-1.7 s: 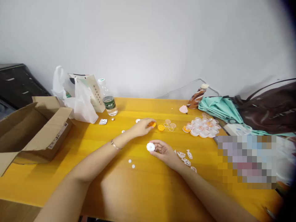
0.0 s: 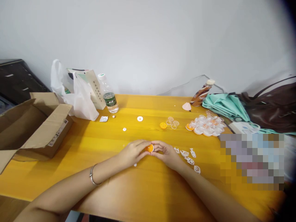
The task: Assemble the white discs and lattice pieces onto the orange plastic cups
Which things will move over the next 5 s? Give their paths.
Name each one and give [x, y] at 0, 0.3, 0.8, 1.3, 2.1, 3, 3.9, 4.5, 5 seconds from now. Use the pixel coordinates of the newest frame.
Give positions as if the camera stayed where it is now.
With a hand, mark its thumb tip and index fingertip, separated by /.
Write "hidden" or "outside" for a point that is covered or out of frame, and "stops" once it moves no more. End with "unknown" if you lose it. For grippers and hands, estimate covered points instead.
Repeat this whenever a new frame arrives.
orange plastic cup: [150, 148] [150, 149] [150, 150] [146, 143] hidden [140, 141] [145, 140] [149, 148] [149, 149]
left hand: [150, 152]/[153, 144] [150, 154]/[152, 145] [149, 155]/[152, 147] [147, 147]/[149, 139] [149, 150]/[150, 149] [149, 153]/[151, 151] [145, 143]/[147, 136] [149, 152]/[154, 143] [150, 155]/[152, 146]

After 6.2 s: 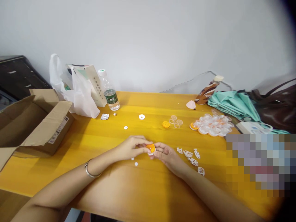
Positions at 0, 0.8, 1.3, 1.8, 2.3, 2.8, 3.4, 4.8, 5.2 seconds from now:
orange plastic cup: [151, 148] [144, 141] [141, 137] [141, 137] [141, 137] [141, 137] [141, 139] [151, 149] [150, 150]
white disc assembly: [152, 153] [153, 146] [153, 147] [154, 146] [153, 148] [154, 148] [154, 145] [155, 149] [154, 151]
left hand: [151, 151]/[155, 147] [150, 147]/[152, 144] [149, 150]/[152, 148] [150, 152]/[154, 149] [151, 150]/[152, 149] [150, 151]/[153, 149] [144, 142]/[147, 131] [149, 152]/[157, 146] [148, 153]/[156, 148]
right hand: [154, 153]/[151, 148] [153, 152]/[155, 145] [151, 153]/[154, 146] [153, 152]/[156, 145] [152, 154]/[154, 147] [152, 155]/[155, 146] [153, 151]/[156, 143] [152, 155]/[154, 148] [151, 156]/[154, 148]

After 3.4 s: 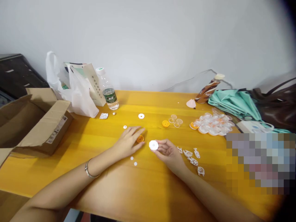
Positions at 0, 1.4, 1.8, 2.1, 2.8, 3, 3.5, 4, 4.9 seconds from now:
orange plastic cup: [140, 139] [150, 149] [149, 150] [149, 151] [148, 148] [150, 148] [149, 150] [149, 153] [150, 152]
white disc assembly: [154, 145] [154, 149] [153, 151] [153, 152] [152, 152] [154, 151] [150, 156] [151, 158] [154, 153]
left hand: [143, 142]/[146, 131] [148, 152]/[156, 146] [148, 153]/[155, 148] [148, 154]/[154, 148] [150, 156]/[152, 147] [150, 157]/[154, 142] [148, 157]/[154, 147] [148, 159]/[154, 151] [146, 153]/[156, 150]
right hand: [153, 150]/[156, 143] [152, 155]/[154, 147] [150, 156]/[153, 148] [150, 156]/[152, 149] [152, 154]/[151, 147] [152, 155]/[150, 147] [151, 156]/[147, 150] [150, 158]/[147, 152] [150, 158]/[151, 146]

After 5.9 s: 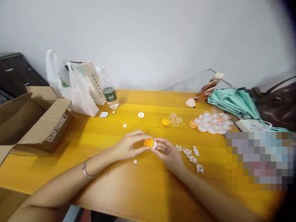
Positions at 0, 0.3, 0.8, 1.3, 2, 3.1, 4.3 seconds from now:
orange plastic cup: [149, 143] [140, 141] hidden hidden hidden hidden hidden
left hand: [147, 147]/[153, 138] [141, 143]/[144, 138] [150, 149]/[154, 140] [150, 148]/[152, 144] [147, 147]/[151, 147] [148, 148]/[152, 146] [150, 143]/[150, 142]

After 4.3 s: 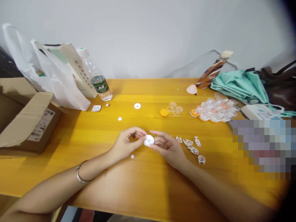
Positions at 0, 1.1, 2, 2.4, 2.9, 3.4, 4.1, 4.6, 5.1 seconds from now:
orange plastic cup: hidden hidden hidden [137, 135] [144, 133] [144, 132] [146, 132] [147, 138] [146, 140]
white disc assembly: [148, 141] [149, 137] [149, 145] [150, 136] [153, 134] [150, 135] [149, 137] [151, 139] [151, 141]
left hand: [146, 137]/[147, 136] [144, 133]/[148, 132] [145, 146]/[149, 146] [138, 138]/[143, 133] [143, 136]/[147, 128] [143, 137]/[148, 130] [145, 137]/[148, 127] [147, 142]/[152, 135] [147, 145]/[152, 137]
right hand: [151, 146]/[150, 132] [151, 143]/[151, 134] [148, 150]/[144, 138] [150, 141]/[150, 130] [153, 140]/[153, 129] [151, 142]/[150, 131] [150, 143]/[148, 134] [149, 145]/[148, 136] [149, 146]/[149, 138]

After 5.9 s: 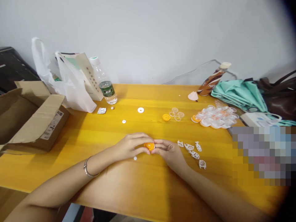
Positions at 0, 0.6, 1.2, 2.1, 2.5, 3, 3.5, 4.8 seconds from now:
orange plastic cup: [149, 146] [152, 142] [152, 140] [155, 139] [151, 142] [150, 142] [140, 131] hidden
left hand: [150, 152]/[157, 144] [149, 152]/[159, 141] [151, 147]/[157, 139] [150, 147]/[157, 138] [151, 146]/[156, 137] [150, 148]/[155, 136] [142, 137]/[144, 132] [152, 144]/[152, 142]
right hand: [151, 150]/[151, 142] [155, 145]/[152, 141] [154, 145]/[158, 139] [159, 142]/[157, 138] [157, 144]/[154, 142] [157, 143]/[153, 143] [159, 139]/[154, 139] [158, 143]/[154, 140]

